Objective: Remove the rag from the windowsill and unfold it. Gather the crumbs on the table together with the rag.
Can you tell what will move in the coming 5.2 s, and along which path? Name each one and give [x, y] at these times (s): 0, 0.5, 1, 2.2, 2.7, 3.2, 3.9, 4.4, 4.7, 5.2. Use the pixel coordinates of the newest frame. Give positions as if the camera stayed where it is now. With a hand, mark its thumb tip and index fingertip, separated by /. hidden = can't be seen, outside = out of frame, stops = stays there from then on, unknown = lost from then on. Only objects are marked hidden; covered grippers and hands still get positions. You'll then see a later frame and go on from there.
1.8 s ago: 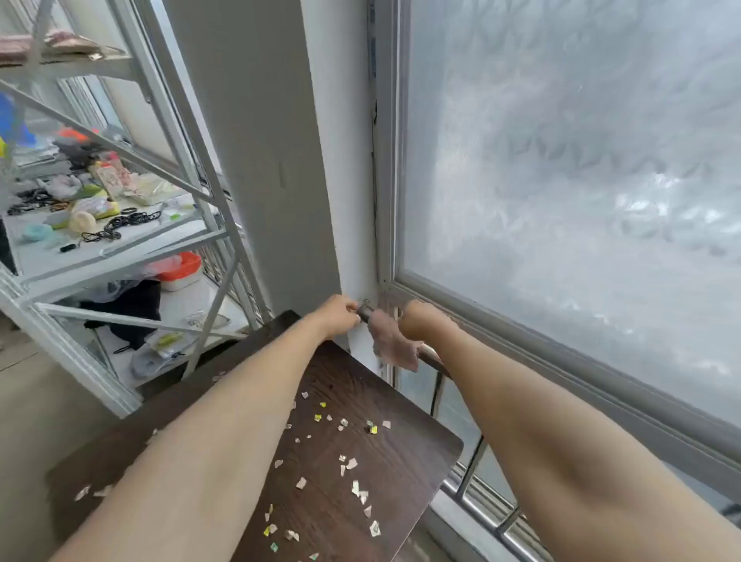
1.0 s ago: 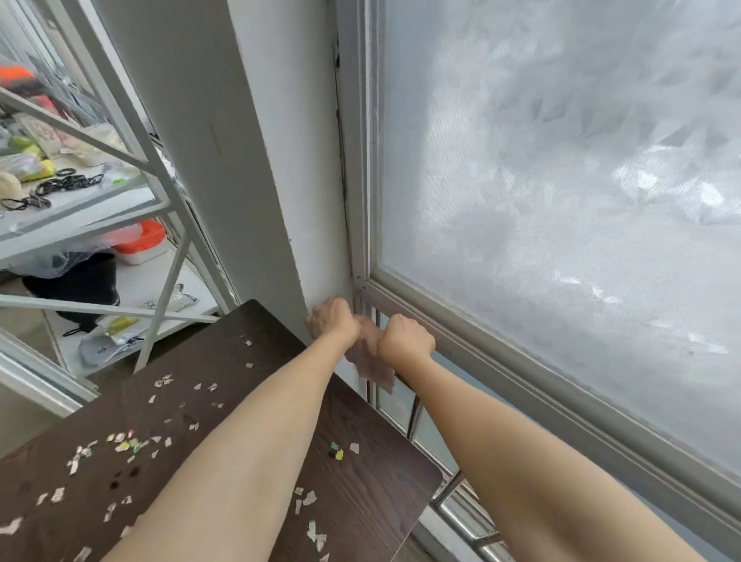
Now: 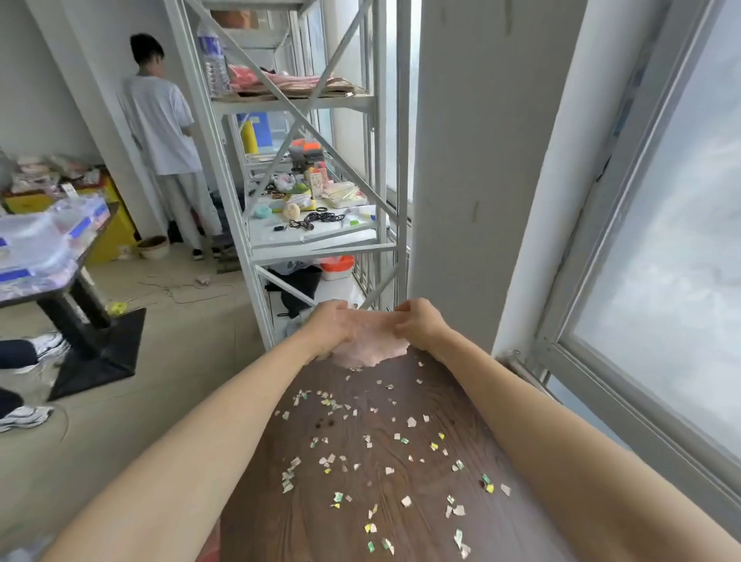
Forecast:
pink rag: [372, 337] [317, 329] [308, 331] [351, 385] [400, 373] [417, 349] [358, 365] [336, 387] [323, 422] [311, 387]
paper crumbs: [376, 458] [376, 458] [376, 458] [376, 458] [376, 458] [376, 458] [349, 456] [342, 468] [338, 476] [337, 471]
left hand: [354, 334]/[358, 316] [288, 308]/[292, 316] [307, 336]/[288, 316] [353, 397]/[346, 369] [363, 383]/[359, 370] [329, 370]/[334, 356] [329, 373]/[333, 358] [322, 374]/[332, 358] [320, 379]/[331, 363] [279, 388]/[291, 373]
right hand: [397, 325]/[397, 314] [342, 298]/[345, 307] [324, 319]/[338, 311] [353, 378]/[353, 380] [405, 364]/[402, 374] [423, 353]/[424, 353] [367, 370]/[363, 365] [352, 394]/[336, 379] [337, 414]/[324, 414] [326, 390]/[312, 383]

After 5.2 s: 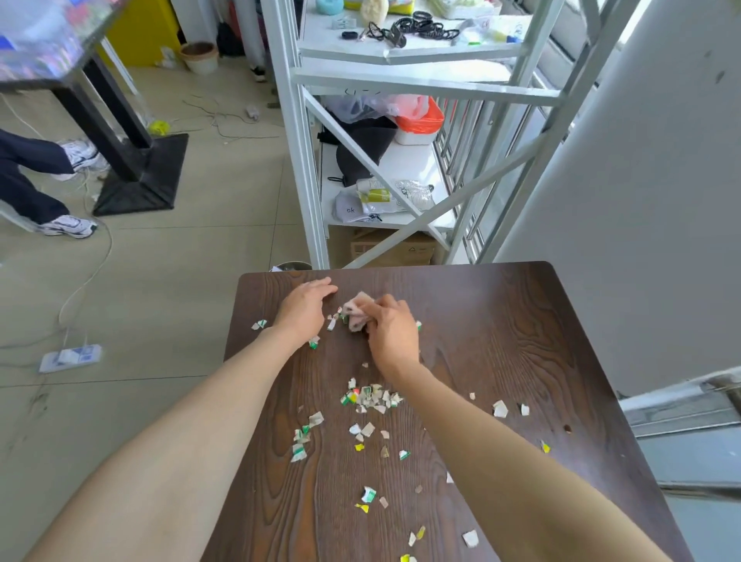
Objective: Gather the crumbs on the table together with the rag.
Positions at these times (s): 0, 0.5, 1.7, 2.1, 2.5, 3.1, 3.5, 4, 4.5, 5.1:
pink rag: [358, 312] [355, 296] [249, 389] [295, 381] [323, 388] [424, 314] [381, 409] [430, 330] [403, 414] [453, 365]
paper crumbs: [370, 417] [373, 416] [388, 412] [366, 435] [370, 443] [375, 449] [367, 455] [372, 474] [373, 477] [371, 482]
left hand: [312, 300]/[333, 280] [273, 294]/[290, 283] [231, 310]/[260, 299] [260, 327]/[267, 298] [276, 347]/[287, 319] [311, 370]/[317, 338] [312, 371]/[317, 338] [316, 376]/[320, 342] [315, 374]/[322, 340] [318, 379]/[322, 341]
right hand: [379, 323]/[361, 307] [370, 302]/[362, 291] [275, 382]/[250, 386] [310, 364]/[302, 372] [344, 386]/[326, 384] [439, 314]/[428, 308] [401, 407]/[389, 404] [450, 338]/[441, 335] [420, 412]/[414, 412] [466, 337]/[458, 354]

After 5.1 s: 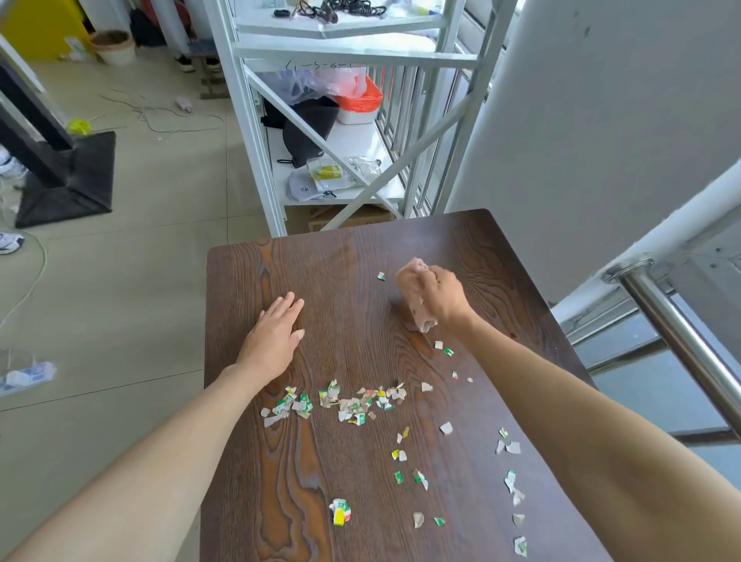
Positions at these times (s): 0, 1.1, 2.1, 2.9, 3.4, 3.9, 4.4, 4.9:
pink rag: [416, 295] [364, 362] [369, 281] [484, 294] [479, 306] [475, 303] [472, 327] [475, 334]
left hand: [299, 327]/[298, 294] [302, 325]/[299, 293] [308, 326]/[300, 293] [313, 322]/[302, 294] [315, 322]/[302, 294] stops
right hand: [423, 269]/[418, 287] [392, 365]/[359, 349] [375, 284]/[384, 283] [486, 301]/[488, 291] [490, 307]/[492, 302] [499, 319]/[480, 288] [468, 331]/[462, 314] [473, 328]/[489, 333]

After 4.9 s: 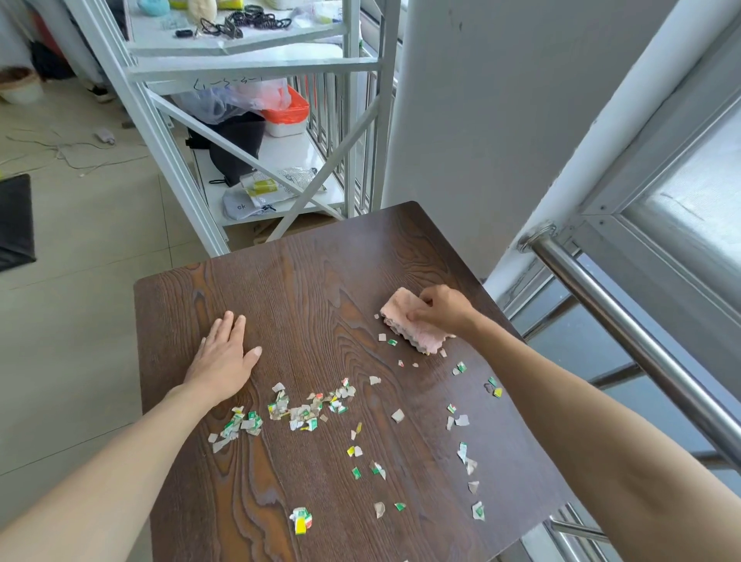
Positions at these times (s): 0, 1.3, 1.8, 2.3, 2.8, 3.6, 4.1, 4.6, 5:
pink rag: [413, 321] [390, 289] [335, 380] [471, 340] [405, 387] [363, 407] [459, 407] [390, 423] [477, 463]
paper crumbs: [321, 411] [322, 408] [313, 412] [345, 410] [352, 417] [337, 419] [328, 418] [326, 428] [323, 424]
left hand: [257, 343]/[238, 313] [247, 354]/[242, 327] [250, 356]/[242, 333] [349, 356]/[353, 332] [348, 352]/[352, 330] [345, 350]/[353, 330] [270, 370]/[277, 348] [255, 379]/[262, 361] [207, 411]/[223, 381]
right hand: [411, 315]/[426, 317] [412, 299]/[397, 286] [362, 389]/[340, 373] [488, 359]/[475, 342] [433, 402]/[414, 381] [382, 439]/[371, 411] [477, 431]/[470, 406] [413, 445]/[398, 419] [489, 501]/[484, 467]

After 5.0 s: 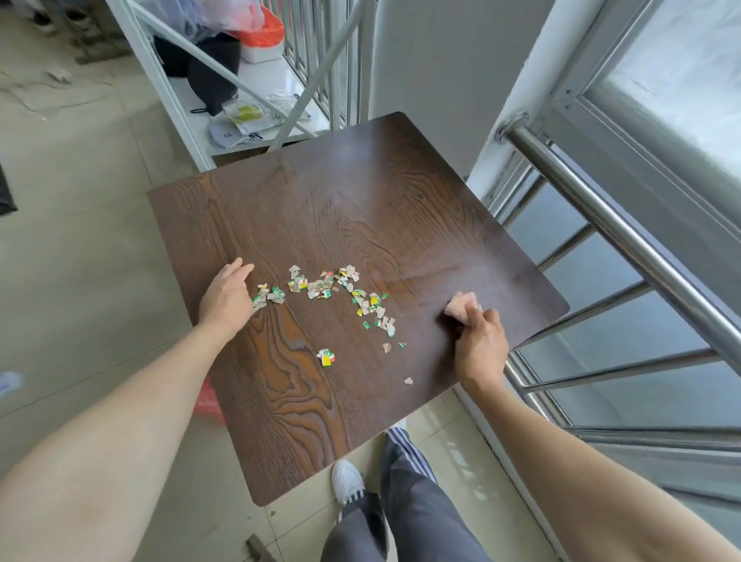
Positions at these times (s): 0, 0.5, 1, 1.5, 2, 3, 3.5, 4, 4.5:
pink rag: [462, 308] [376, 291] [411, 319] [301, 295] [419, 326] [295, 317] [383, 265] [325, 260] [262, 263]
paper crumbs: [336, 292] [322, 293] [323, 297] [290, 296] [293, 297] [284, 295] [284, 295] [275, 297] [250, 308]
left hand: [237, 285]/[247, 264] [221, 314]/[230, 282] [240, 356]/[232, 329] [252, 362]/[236, 333] [252, 362]/[235, 333] [260, 361]/[237, 333] stops
right hand: [471, 332]/[467, 311] [386, 306]/[380, 293] [419, 321]/[416, 310] [314, 305]/[303, 294] [442, 339]/[428, 323] [303, 319]/[301, 311] [389, 259]/[391, 257] [337, 277]/[338, 252] [277, 269]/[271, 254]

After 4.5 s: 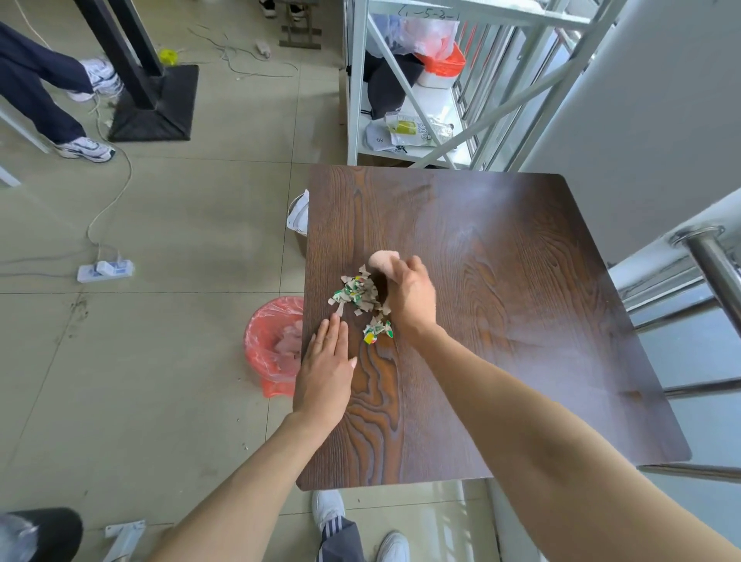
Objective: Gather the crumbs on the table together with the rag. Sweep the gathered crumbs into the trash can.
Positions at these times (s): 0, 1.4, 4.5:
pink rag: [386, 265] [401, 310] [271, 244]
paper crumbs: [362, 301] [358, 307] [263, 328]
left hand: [354, 351]/[341, 314] [343, 359]/[330, 321] [341, 342]/[334, 306]
right hand: [397, 277]/[396, 261] [397, 328]/[410, 315] [282, 230]/[282, 244]

